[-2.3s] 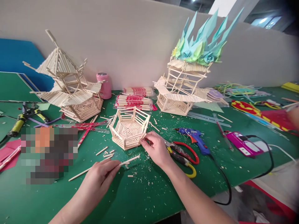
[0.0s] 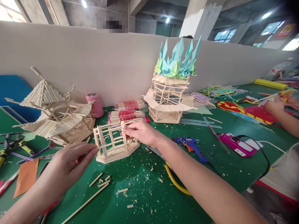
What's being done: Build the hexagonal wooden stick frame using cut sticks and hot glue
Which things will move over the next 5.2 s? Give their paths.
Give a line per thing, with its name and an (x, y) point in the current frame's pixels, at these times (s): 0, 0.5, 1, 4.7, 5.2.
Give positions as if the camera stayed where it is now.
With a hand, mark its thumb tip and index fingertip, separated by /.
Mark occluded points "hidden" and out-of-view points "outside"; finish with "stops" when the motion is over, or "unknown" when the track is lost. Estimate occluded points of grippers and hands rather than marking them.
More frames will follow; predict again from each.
short wooden stick: (106, 146) (111, 141) (111, 142) hidden (109, 143)
left hand: (97, 155)/(99, 154) (104, 146)/(105, 152) (104, 147)/(102, 153) unknown

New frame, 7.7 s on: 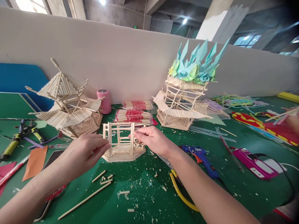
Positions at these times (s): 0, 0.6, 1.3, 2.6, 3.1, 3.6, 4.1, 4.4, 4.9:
hexagonal wooden stick frame: (123, 142) (124, 142) (124, 151) (126, 150) (121, 152) stops
short wooden stick: hidden (119, 145) (122, 162) (124, 163) (135, 208) (148, 205) (147, 199) (149, 191) (146, 179)
red and yellow handled scissors: (178, 179) (178, 179) (178, 179) (178, 179) (178, 179) (178, 179) (192, 195) (209, 198) (202, 208)
right hand: (132, 132)/(140, 145) (132, 132)/(139, 145) (137, 149)/(140, 164) (140, 146)/(138, 157) (137, 164)/(133, 167) (196, 184)/(192, 173) (196, 184)/(197, 188) (207, 188)/(199, 188) (194, 210)/(187, 180)

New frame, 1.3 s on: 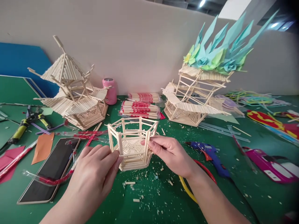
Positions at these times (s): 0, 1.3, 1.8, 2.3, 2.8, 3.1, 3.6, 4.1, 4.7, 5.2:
short wooden stick: (131, 155) (132, 155) (143, 201) (156, 199) (155, 194) (158, 186) (156, 173) (156, 170) (159, 178) (162, 184)
red and yellow handled scissors: (192, 175) (192, 175) (192, 175) (192, 175) (205, 193) (227, 199) (220, 209) outside outside outside
left hand: (120, 158)/(116, 166) (120, 162)/(117, 165) (131, 207)/(129, 220) (146, 207)/(142, 222) (148, 203)/(145, 220) (153, 198)/(152, 210) (154, 187)/(153, 193) (154, 184)/(153, 193) (152, 190)/(149, 206) (152, 195)/(147, 215)
right hand: (148, 142)/(150, 158) (150, 140)/(147, 150) (146, 157)/(140, 160) (206, 181)/(201, 170) (205, 182)/(206, 186) (219, 188)/(208, 186) (205, 209)/(196, 177) outside/(182, 197) outside/(171, 199) outside/(172, 209)

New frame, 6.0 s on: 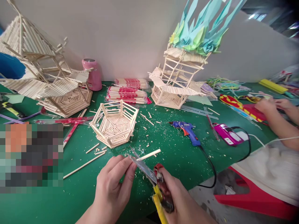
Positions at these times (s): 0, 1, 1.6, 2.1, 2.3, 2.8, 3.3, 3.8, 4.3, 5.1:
short wooden stick: (148, 156) (144, 158) (142, 158) (114, 142) (131, 155) (134, 165) (133, 168) (130, 191) (134, 156) (126, 165)
red and yellow handled scissors: (158, 189) (156, 192) (155, 192) (169, 164) (173, 157) (177, 158) stops
left hand: (132, 163)/(135, 170) (135, 165)/(138, 177) (133, 166)/(134, 180) (108, 154)/(112, 165) (124, 163)/(125, 172) (130, 168)/(131, 177) (127, 170)/(129, 178) (122, 166)/(124, 174) (106, 164)/(107, 163) (125, 158)/(127, 161)
right hand: (159, 200)/(154, 185) (154, 204)/(151, 187) (156, 204)/(151, 184) unknown

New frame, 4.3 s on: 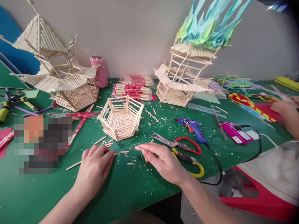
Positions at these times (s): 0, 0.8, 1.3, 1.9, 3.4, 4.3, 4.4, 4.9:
short wooden stick: (140, 148) (133, 155) (135, 146) (137, 149) (132, 151) (138, 147) (141, 147) (138, 147)
red and yellow handled scissors: (182, 152) (182, 152) (181, 151) (187, 160) (165, 177) (184, 166) (183, 168) (185, 171)
left hand: (112, 155)/(114, 155) (132, 148)/(133, 152) (137, 145)/(138, 149) (137, 148)/(139, 152) (139, 158)/(144, 165) (151, 146)/(148, 150) (156, 146)/(152, 152) (154, 147)/(147, 156)
right hand: (143, 150)/(135, 149) (156, 151)/(153, 154) (193, 160)/(185, 145) (184, 164)/(181, 149) (162, 185)/(163, 175) (183, 169)/(184, 157) (183, 171)/(184, 158) (185, 176)/(187, 160)

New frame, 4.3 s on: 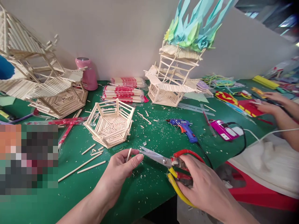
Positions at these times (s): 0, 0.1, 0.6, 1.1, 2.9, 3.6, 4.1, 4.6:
short wooden stick: (129, 155) (132, 154) (129, 155) (126, 150) (149, 199) (124, 182) (103, 168) (118, 157)
red and yellow handled scissors: (177, 169) (175, 172) (178, 175) (183, 177) (165, 140) stops
left hand: (142, 153)/(140, 157) (147, 152)/(144, 158) (146, 153)/(138, 163) (139, 147)/(132, 158) (148, 194)/(142, 195) unknown
right hand: (176, 173)/(176, 160) (176, 175)/(177, 161) (178, 180)/(179, 163) (185, 183)/(185, 166) unknown

